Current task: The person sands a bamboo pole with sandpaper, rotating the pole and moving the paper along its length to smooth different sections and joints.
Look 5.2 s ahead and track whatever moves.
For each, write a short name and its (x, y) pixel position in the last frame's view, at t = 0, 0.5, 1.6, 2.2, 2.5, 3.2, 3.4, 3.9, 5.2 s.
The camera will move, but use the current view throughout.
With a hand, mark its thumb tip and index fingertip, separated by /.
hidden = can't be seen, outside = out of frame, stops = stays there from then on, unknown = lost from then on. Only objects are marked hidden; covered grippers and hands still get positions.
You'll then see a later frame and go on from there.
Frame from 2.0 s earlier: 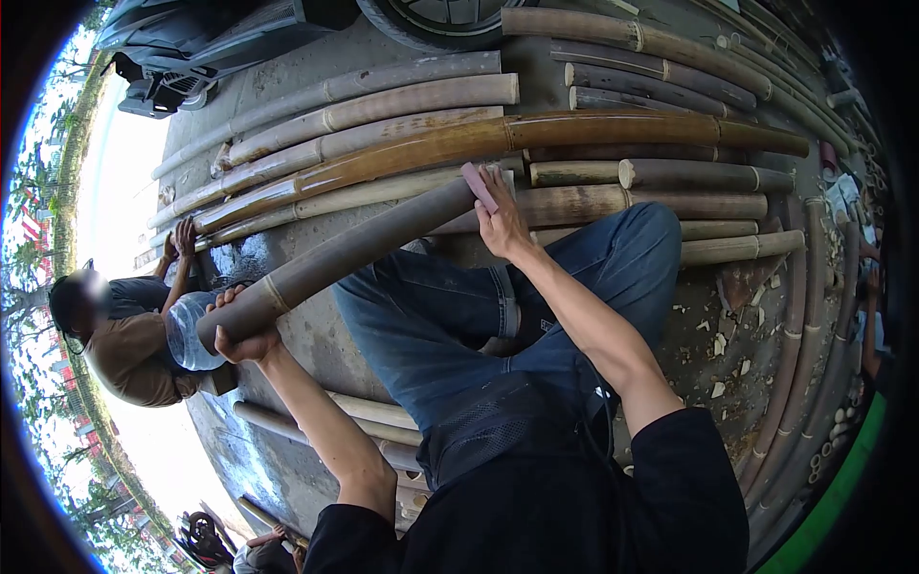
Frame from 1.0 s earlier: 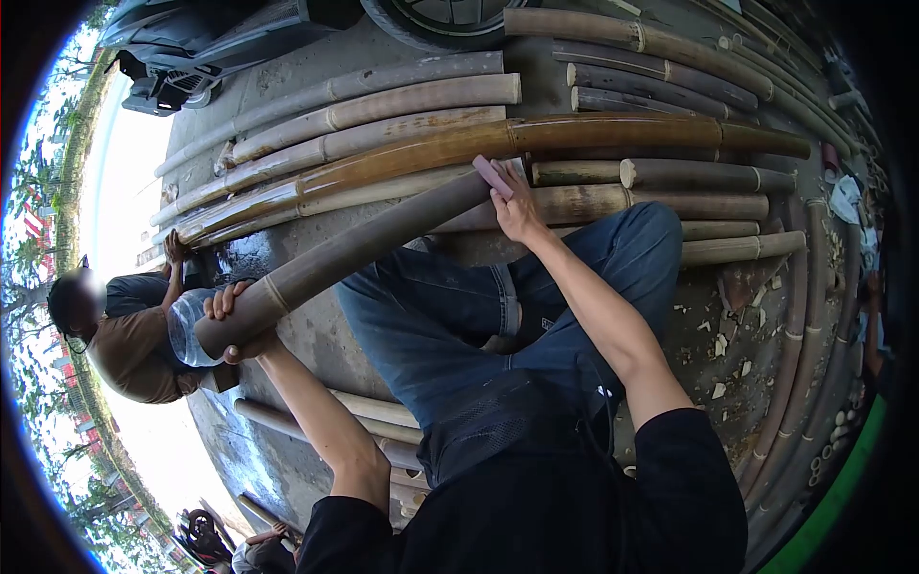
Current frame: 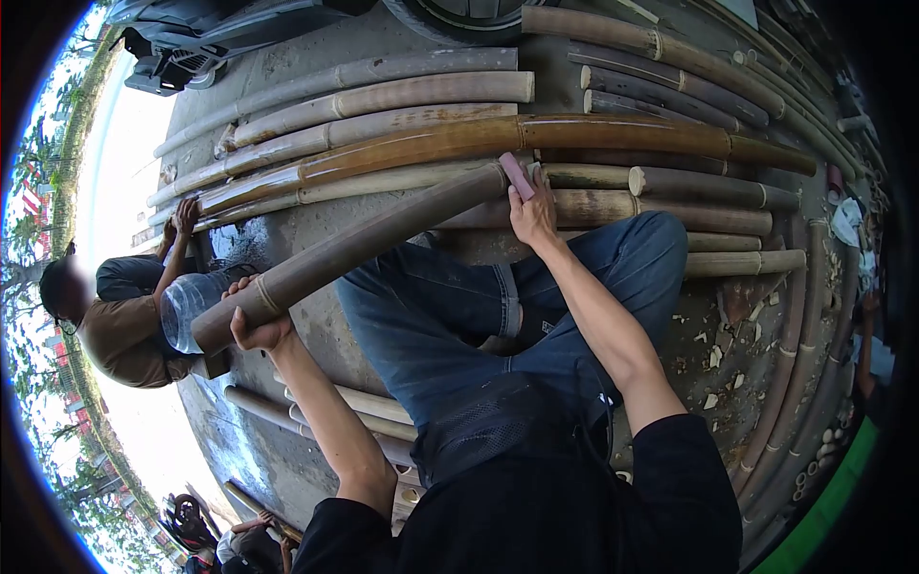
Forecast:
grey-brown bamboo pole: (349, 247) (342, 286) (329, 288) (291, 294) (146, 386) (314, 423) (335, 432) (379, 385) (379, 385)
pink sandpaper sheet: (515, 175) (554, 164) (424, 228) (473, 213) (563, 176) (593, 169) (661, 153) (717, 192) (713, 195)
left hand: (236, 316)/(225, 290) (221, 358)/(202, 322) (211, 345)/(192, 298) (325, 251)/(301, 234) (114, 482)/(91, 403) (299, 418)/(300, 414) (329, 420)/(320, 438) (340, 290)/(324, 284) (586, 198)/(585, 162)
right hand: (510, 188)/(517, 164) (539, 174)/(539, 165) (412, 265)/(419, 216) (459, 263)/(465, 209) (556, 175)/(559, 170) (597, 164)/(596, 162) (664, 157)/(658, 151) (730, 197)/(731, 191) (726, 207)/(720, 201)

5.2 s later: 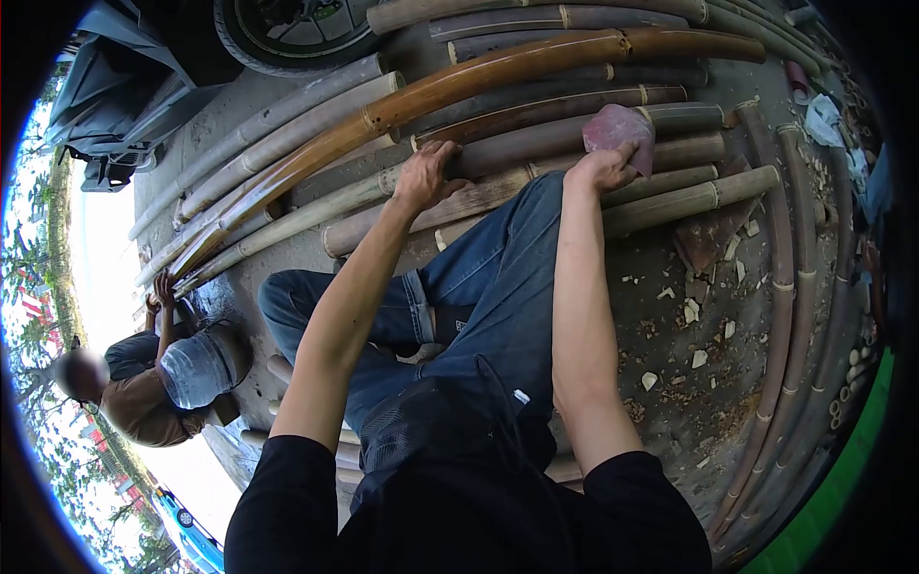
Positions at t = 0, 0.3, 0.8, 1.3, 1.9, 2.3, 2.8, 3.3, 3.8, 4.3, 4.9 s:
dark brown bamboo pole: (574, 135) (574, 135) (574, 135) (574, 135) (72, 482) hidden (75, 443) (70, 378) (108, 308) (159, 285) (150, 354)
pink sandpaper sheet: (619, 133) (617, 133) (615, 132) (619, 135) (640, 152) (634, 146) (473, 129) (267, 195) (329, 189) (336, 193) (361, 208)
left hand: (468, 185)/(457, 148) (474, 180)/(469, 143) (457, 185)/(461, 153) (435, 188)/(423, 152) unknown
right hand: (638, 143)/(633, 138) (634, 140)/(627, 140) (634, 136)/(627, 132) (638, 138)/(633, 133) (651, 156)/(650, 157) (647, 148)/(643, 147) (471, 140)/(470, 125) (244, 271)/(237, 187) (306, 258)/(314, 179) (330, 243)/(317, 185) (354, 260)/(347, 200)

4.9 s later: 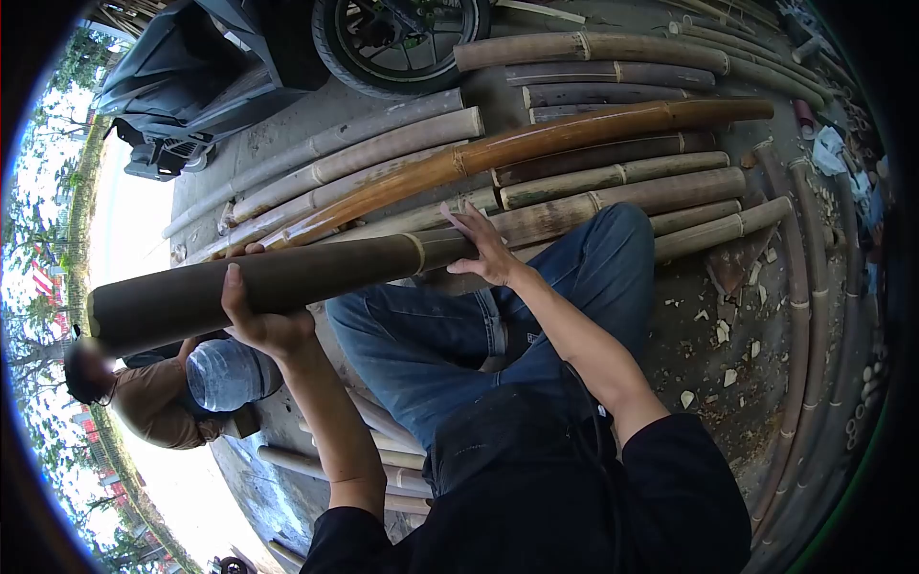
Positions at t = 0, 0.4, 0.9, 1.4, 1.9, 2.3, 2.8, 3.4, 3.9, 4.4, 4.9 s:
dark brown bamboo pole: (302, 276) (290, 267) (285, 261) (293, 257) (287, 266) (265, 276) (283, 278) (279, 300) (266, 316) (268, 301) (282, 292)
pink sandpaper sheet: (457, 218) (446, 225) (402, 242) (445, 230) (420, 246) (448, 245) (404, 257) (398, 263) (428, 257) (434, 241) (406, 258)
left hand: (231, 273)/(225, 247) (239, 263)/(227, 243) (240, 262)/(231, 243) (231, 256)/(235, 233) (236, 280)/(225, 244) (255, 302)/(231, 237) (262, 267)/(232, 275) (257, 291)/(243, 292) (267, 298)/(250, 291) (276, 295)/(250, 276) (280, 300)/(241, 269)
right hand: (446, 266)/(443, 210) (441, 232)/(432, 222) (404, 252)/(399, 225) (447, 226)/(442, 213) (426, 240)/(421, 224) (450, 231)/(440, 227) (411, 258)/(403, 237) (405, 258)/(398, 248) (434, 253)/(425, 240) (439, 233)/(429, 213) (420, 257)/(408, 237)

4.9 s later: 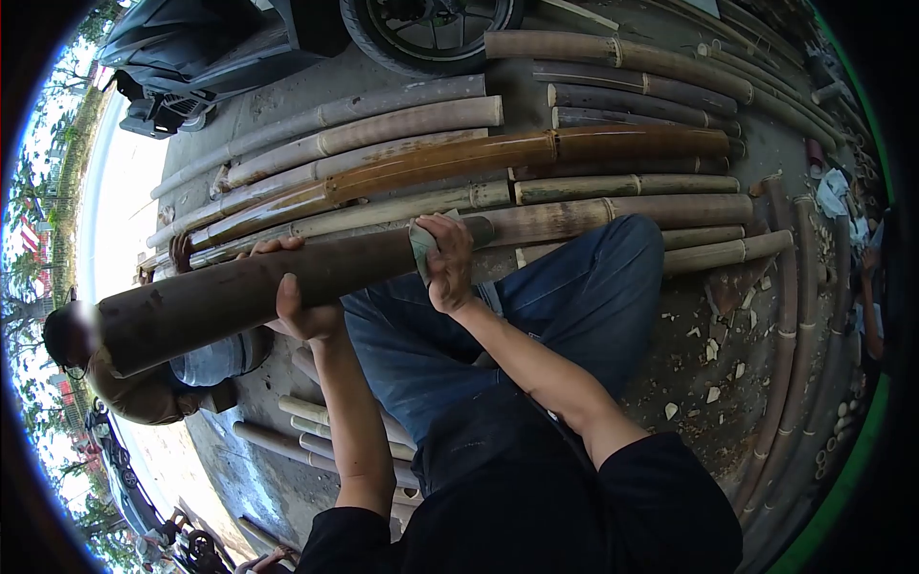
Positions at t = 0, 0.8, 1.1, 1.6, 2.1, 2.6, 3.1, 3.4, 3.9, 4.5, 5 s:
dark brown bamboo pole: (302, 280) (290, 280) (294, 279) (295, 291) (282, 271) (292, 286) (288, 284) (289, 282) (288, 292) (287, 292) (281, 290)
pink sandpaper sheet: (422, 245) (468, 232) (453, 237) (417, 257) (430, 244) (438, 244) (427, 253) (408, 260) (454, 222) (408, 249) (440, 239)
left hand: (288, 283)/(242, 243) (273, 253)/(261, 250) (265, 265)/(260, 252) (284, 293)/(257, 261) (294, 264)/(254, 240) (260, 274)/(254, 265) (264, 265)/(256, 258) (263, 264)/(253, 256) (292, 290)/(250, 255) (267, 315)/(240, 272) (268, 286)/(242, 271)
right hand: (439, 247)/(426, 223) (477, 232)/(473, 216) (462, 231)/(458, 219) (425, 252)/(418, 235) (441, 241)/(434, 222) (448, 234)/(437, 229) (433, 256)/(429, 233) (413, 267)/(409, 239) (459, 228)/(457, 214) (409, 254)/(409, 228) (436, 247)/(440, 225)

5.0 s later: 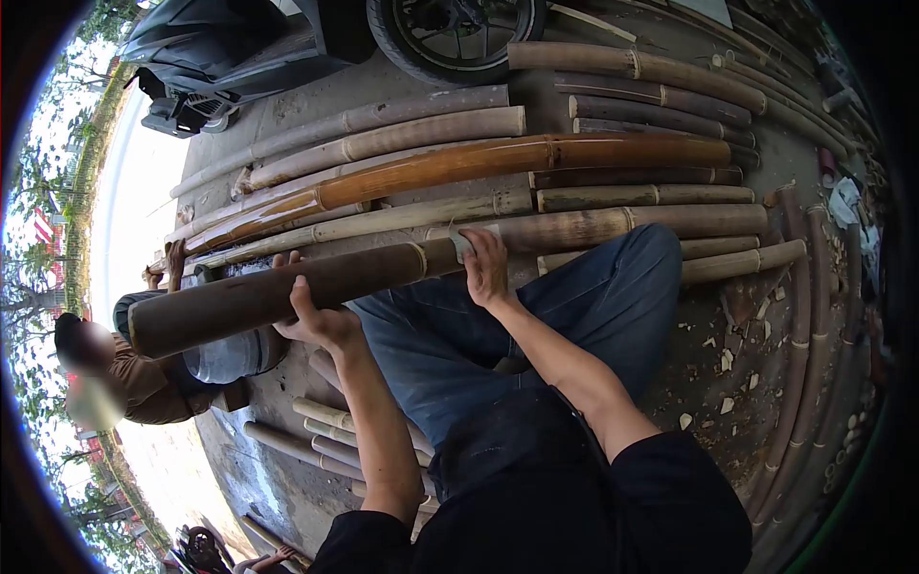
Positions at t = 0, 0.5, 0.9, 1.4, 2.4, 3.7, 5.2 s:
dark brown bamboo pole: (309, 286) (308, 297) (320, 290) (326, 274) (327, 293) (301, 277) (324, 265)
pink sandpaper sheet: (465, 244) (440, 238) (482, 231) (446, 248) (450, 247) (453, 263) (438, 258)
left hand: (297, 281)/(270, 266) (268, 299)/(258, 271) (335, 272)/(316, 248) (319, 260)/(306, 245) (341, 302)/(295, 253) (332, 251)/(321, 244) (335, 249)/(326, 234)
right hand: (462, 251)/(466, 231) (446, 248)/(443, 213) (482, 233)/(480, 211) (450, 259)/(450, 224) (453, 245)/(444, 230) (450, 296)/(437, 237) (418, 270)/(429, 236)

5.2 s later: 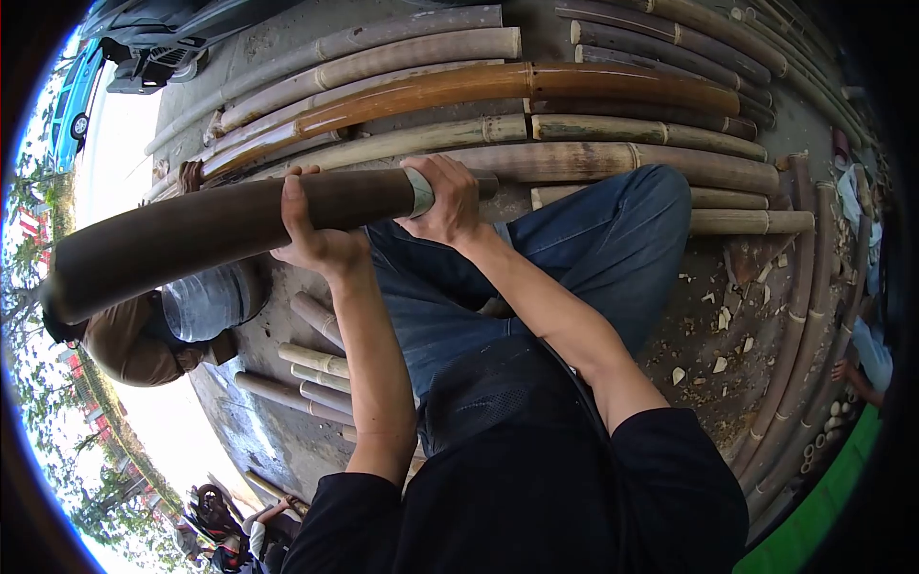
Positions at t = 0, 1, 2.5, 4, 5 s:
dark brown bamboo pole: (280, 211) (302, 219) (295, 215) (309, 222) (270, 228)
pink sandpaper sheet: (418, 191) (429, 175) (489, 170) (459, 183) (431, 192)
left hand: (289, 192)/(282, 174) (267, 221)/(272, 197) (289, 232)/(278, 177) (265, 229)/(263, 207) (271, 233)/(234, 188)
right hand: (395, 206)/(407, 166) (423, 186)/(423, 154) (483, 187)/(477, 152) (452, 200)/(442, 156) (421, 197)/(415, 168)

